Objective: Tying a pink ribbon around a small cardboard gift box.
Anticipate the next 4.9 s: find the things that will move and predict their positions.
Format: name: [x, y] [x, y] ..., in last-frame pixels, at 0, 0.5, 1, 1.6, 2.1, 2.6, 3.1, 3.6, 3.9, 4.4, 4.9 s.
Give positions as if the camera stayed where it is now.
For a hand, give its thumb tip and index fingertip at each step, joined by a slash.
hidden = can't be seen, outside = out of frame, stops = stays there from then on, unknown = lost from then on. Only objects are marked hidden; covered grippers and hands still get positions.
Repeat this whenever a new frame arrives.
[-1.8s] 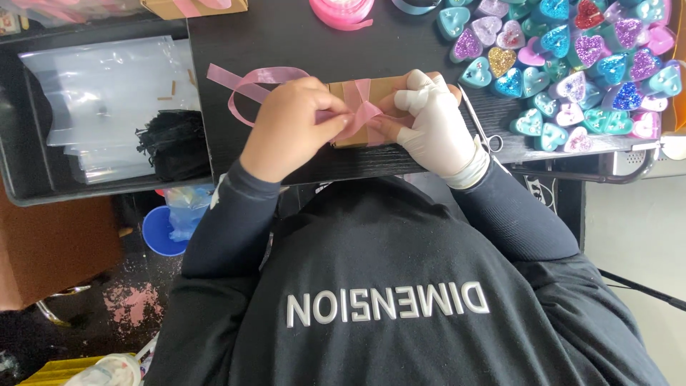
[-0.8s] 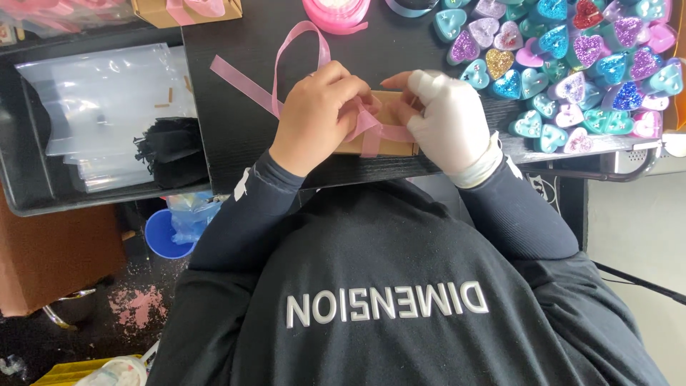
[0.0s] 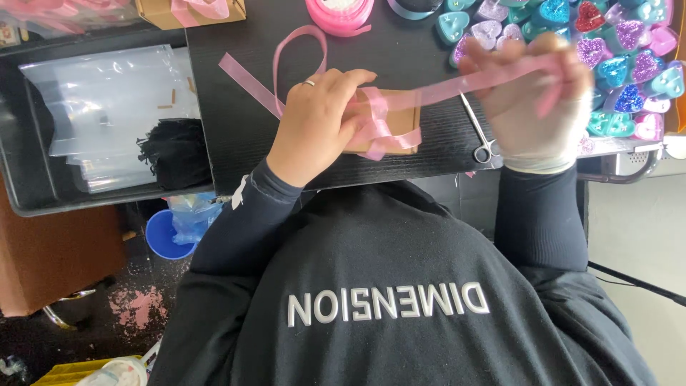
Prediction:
small cardboard gift box: [375, 121] [374, 120] [372, 114] [366, 117] [378, 113] [376, 130] [377, 119] [378, 121] [378, 119] [384, 98] [371, 107]
length of sheer pink ribbon: [381, 109] [379, 107] [376, 98] [369, 116] [372, 115] [374, 132] [372, 122] [373, 124] [374, 124] [373, 98] [368, 103]
left hand: [359, 119]/[369, 80] [360, 122]/[356, 55] [351, 113]/[341, 46] [336, 147]/[298, 65] [297, 105]/[306, 90] [305, 72]/[329, 71] [291, 74]/[308, 85] [298, 83]/[304, 104] [292, 94]/[297, 117] [278, 104]/[286, 119] [271, 83]/[272, 106]

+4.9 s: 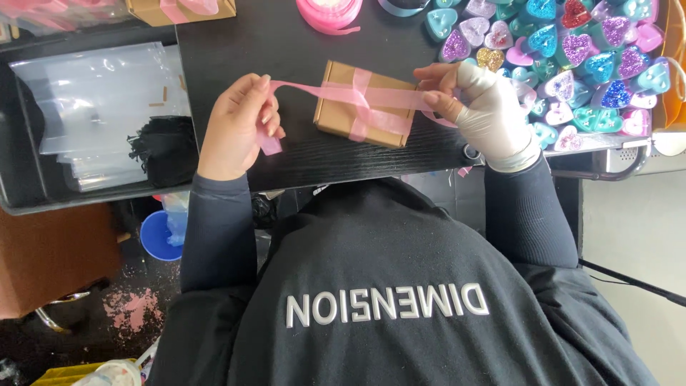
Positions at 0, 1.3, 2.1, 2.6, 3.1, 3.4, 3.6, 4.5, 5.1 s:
small cardboard gift box: [364, 104] [377, 100] [370, 106] [373, 109] [375, 109] [375, 107] [374, 108] [377, 101] [378, 95]
length of sheer pink ribbon: [361, 101] [377, 108] [369, 110] [362, 116] [370, 122] [372, 120] [371, 120] [374, 116] [361, 108]
left hand: [264, 81]/[265, 104] [370, 147]/[345, 54] [343, 136]/[311, 74] [329, 120]/[313, 120] [332, 148]/[311, 164] [325, 134]/[307, 149] [319, 129]/[309, 147] [314, 92]/[309, 108] [317, 114]/[306, 133]
right hand: [429, 95]/[442, 101] [372, 171]/[399, 154] [382, 172]/[400, 154] [390, 131]/[404, 130] [428, 82]/[421, 85] [436, 96]/[439, 99] [443, 94]/[441, 100] [386, 155]/[401, 143] [375, 150]/[391, 132]

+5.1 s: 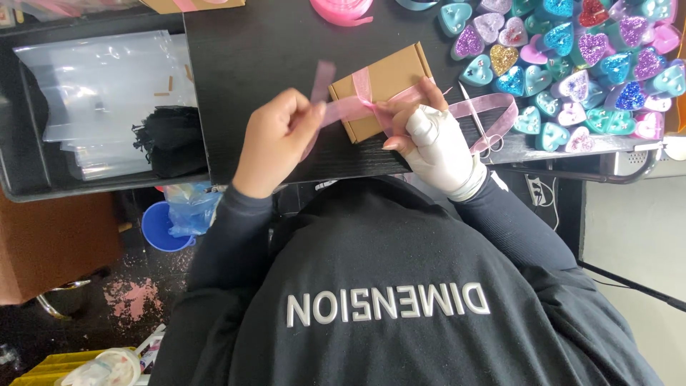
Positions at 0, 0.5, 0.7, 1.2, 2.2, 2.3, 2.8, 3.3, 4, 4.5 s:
small cardboard gift box: [384, 92] [382, 89] [392, 82] [388, 88] [375, 92] [373, 93] [379, 120] [376, 85] [395, 83] [386, 86]
length of sheer pink ribbon: [367, 105] [368, 105] [373, 90] [378, 100] [364, 105] [362, 105] [371, 104] [382, 110] [383, 107] [374, 110]
left hand: [321, 110]/[310, 129] [362, 181]/[357, 179] [345, 127]/[346, 125] [349, 136]/[346, 137] [363, 118]/[345, 102] [343, 116]/[347, 84] [361, 110]/[391, 81] [362, 109]/[384, 76] [385, 118]/[379, 96] [370, 108]/[364, 97]
right hand: [379, 148]/[396, 130] [376, 140]/[392, 127] [375, 132]/[390, 128] [445, 91]/[426, 91] [470, 64]/[454, 79] [463, 66]/[452, 77] [454, 81]/[455, 91] [393, 163]/[408, 154] [388, 193]/[398, 173] [371, 185]/[381, 150]

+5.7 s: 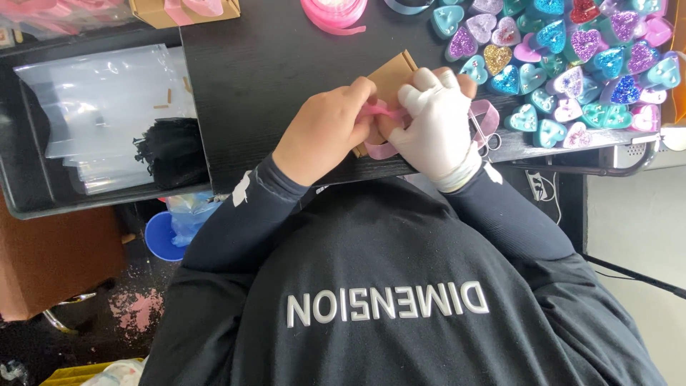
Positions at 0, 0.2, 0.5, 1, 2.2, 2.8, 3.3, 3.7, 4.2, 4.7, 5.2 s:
small cardboard gift box: [384, 99] [384, 104] [384, 108] [386, 120] [379, 126] [373, 120] [386, 119] [382, 126] [389, 107] [388, 117] [389, 115]
length of sheer pink ribbon: [381, 112] [383, 113] [383, 112] [385, 124] [382, 132] [378, 135] [382, 136] [379, 134] [383, 114] [386, 126] [382, 123]
left hand: [373, 118]/[367, 97] [376, 113]/[373, 99] [381, 116]/[374, 104] [378, 120]/[375, 107] [365, 134]/[374, 110] [345, 154]/[350, 127] [353, 162]/[337, 129] [363, 175]/[345, 124] [344, 123]/[324, 125] [342, 135]/[323, 134] [337, 132]/[326, 129]
right hand: [389, 124]/[401, 109] [386, 128]/[406, 114] [390, 121]/[405, 119] [387, 123]/[392, 97] [619, 47]/[568, 87] [449, 113]/[447, 82] [434, 104]/[454, 103] [391, 103]/[377, 69] [393, 115]/[430, 70] [438, 122]/[448, 95] [445, 94]/[451, 113]

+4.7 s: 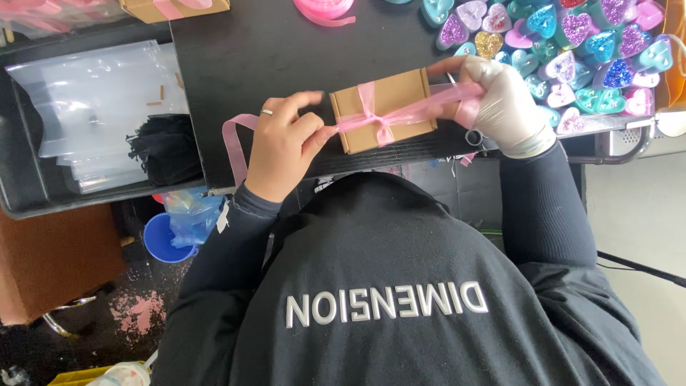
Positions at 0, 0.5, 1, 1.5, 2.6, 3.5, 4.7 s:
length of sheer pink ribbon: [381, 119] [376, 117] [379, 114] [375, 113] [368, 114] [368, 112] [382, 113]
left hand: [336, 130]/[317, 129] [331, 127]/[320, 124] [334, 125]/[335, 90] [329, 123]/[315, 127] [326, 164]/[336, 166] [371, 118]/[366, 77] [374, 121]/[374, 114]
right hand: [434, 114]/[444, 86] [440, 86]/[447, 104] [430, 99]/[407, 53] [410, 116]/[423, 99] [415, 118]/[400, 114] [413, 119]/[399, 113] [578, 100]/[550, 49]

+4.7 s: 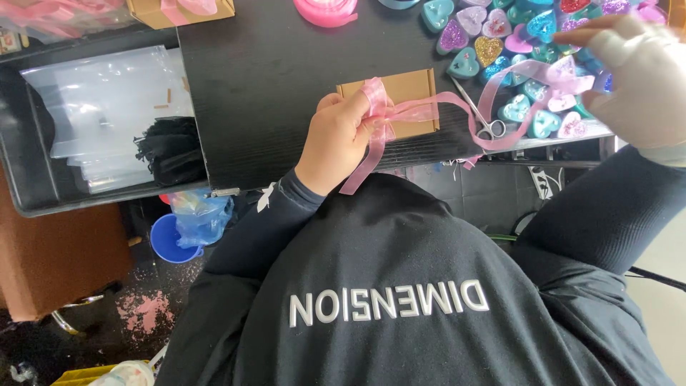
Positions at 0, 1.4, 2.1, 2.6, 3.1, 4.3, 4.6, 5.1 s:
small cardboard gift box: [388, 106] [389, 102] [387, 105] [387, 103] [396, 99] [393, 94] stops
length of sheer pink ribbon: [384, 113] [381, 132] [395, 106] [384, 124] [391, 125] [380, 118] stops
left hand: [375, 121]/[375, 114] [391, 122]/[397, 86] [372, 123]/[397, 110] [378, 121]/[357, 49] [382, 117]/[401, 93] [387, 112]/[390, 103] [387, 111]/[387, 104] [388, 113]/[383, 100]
right hand: [578, 99]/[549, 48] [369, 133]/[378, 114] [416, 108]/[429, 80] [382, 101]/[381, 87] [388, 168]/[404, 151] [378, 146]/[374, 126] [365, 171]/[375, 158] [383, 145]/[395, 133]

